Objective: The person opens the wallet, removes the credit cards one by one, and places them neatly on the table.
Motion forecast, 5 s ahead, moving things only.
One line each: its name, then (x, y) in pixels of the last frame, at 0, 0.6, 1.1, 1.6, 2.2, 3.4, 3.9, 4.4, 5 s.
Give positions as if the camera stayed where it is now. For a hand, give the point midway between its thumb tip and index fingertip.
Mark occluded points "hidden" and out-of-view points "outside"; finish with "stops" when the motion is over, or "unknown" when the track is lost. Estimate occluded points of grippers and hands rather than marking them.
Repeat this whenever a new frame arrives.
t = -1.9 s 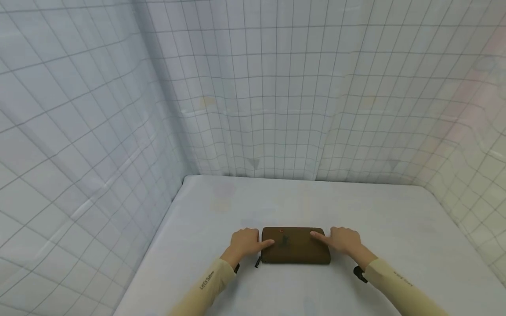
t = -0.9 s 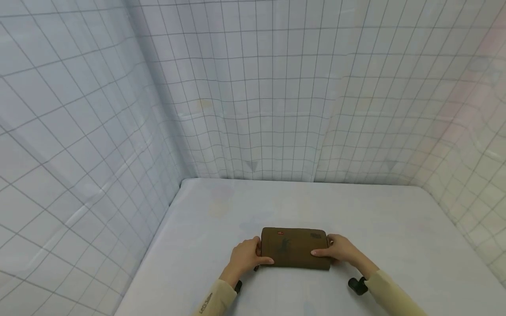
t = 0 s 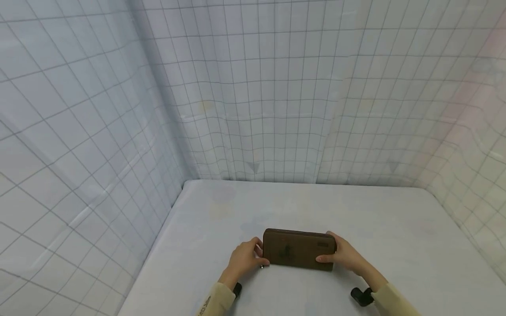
left hand: (258, 255) (254, 263) (251, 264) (250, 264) (251, 260) (250, 257) (249, 260) (248, 259) (247, 253)
right hand: (313, 244) (310, 251) (310, 252) stops

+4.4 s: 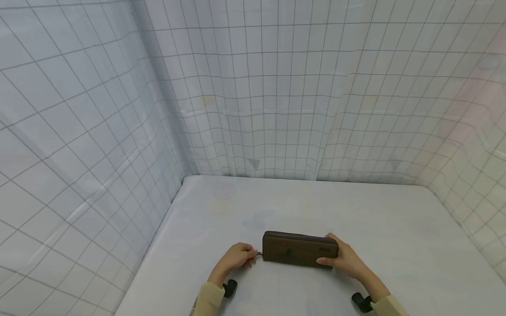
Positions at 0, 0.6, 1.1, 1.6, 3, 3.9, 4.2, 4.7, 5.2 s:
left hand: (247, 256) (247, 250) (247, 245) (248, 238) (261, 234) (287, 239) (295, 240) (310, 241) (315, 242)

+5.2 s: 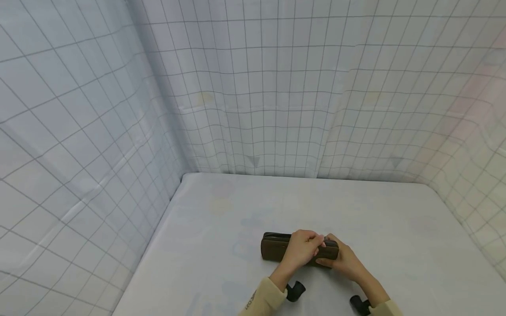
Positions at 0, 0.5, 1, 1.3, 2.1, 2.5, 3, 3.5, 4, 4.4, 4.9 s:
left hand: (316, 241) (311, 243) (309, 248) (309, 252) (265, 225) (273, 240) (274, 247) stops
right hand: (311, 253) (310, 253) (310, 254) (311, 254) (311, 255) (311, 254) (311, 253) (310, 247) (310, 242) (311, 240) (315, 236)

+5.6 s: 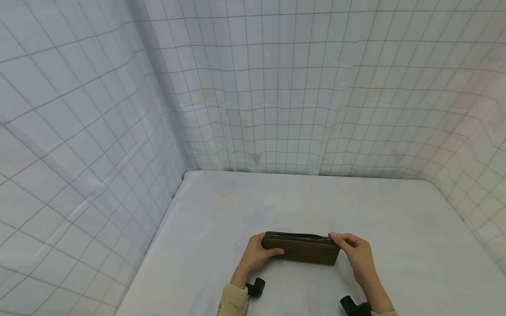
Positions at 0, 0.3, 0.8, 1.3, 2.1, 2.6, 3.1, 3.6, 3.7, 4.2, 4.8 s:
right hand: (323, 234) (326, 235) (336, 238) (334, 244) (332, 256) (334, 266) (335, 270) (336, 272) (336, 272) (337, 266) (328, 235)

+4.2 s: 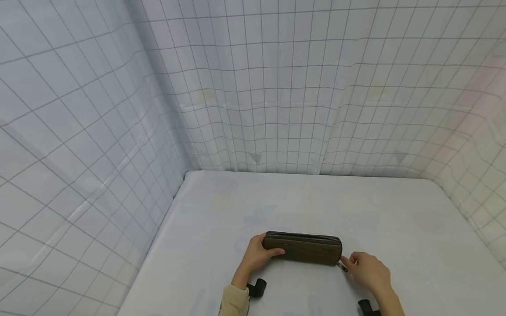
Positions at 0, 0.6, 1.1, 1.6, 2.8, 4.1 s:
left hand: (275, 246) (275, 245) (275, 245) (273, 239) (264, 233) (259, 232)
right hand: (338, 266) (329, 235) (323, 237) (323, 237) (318, 241) (292, 229)

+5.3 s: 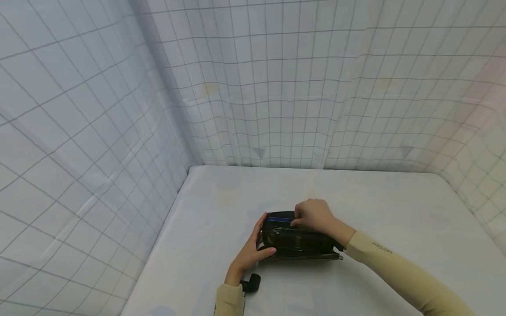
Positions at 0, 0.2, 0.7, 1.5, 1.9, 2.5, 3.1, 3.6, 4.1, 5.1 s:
blue credit card: (281, 219) (281, 220) (282, 220) (283, 217) (283, 216) (283, 215) (283, 215) (286, 215) (292, 213) (307, 205)
right hand: (286, 223) (286, 224) (287, 224) (287, 216) (286, 215) (285, 214) (285, 214) (286, 210) (290, 204) (308, 198)

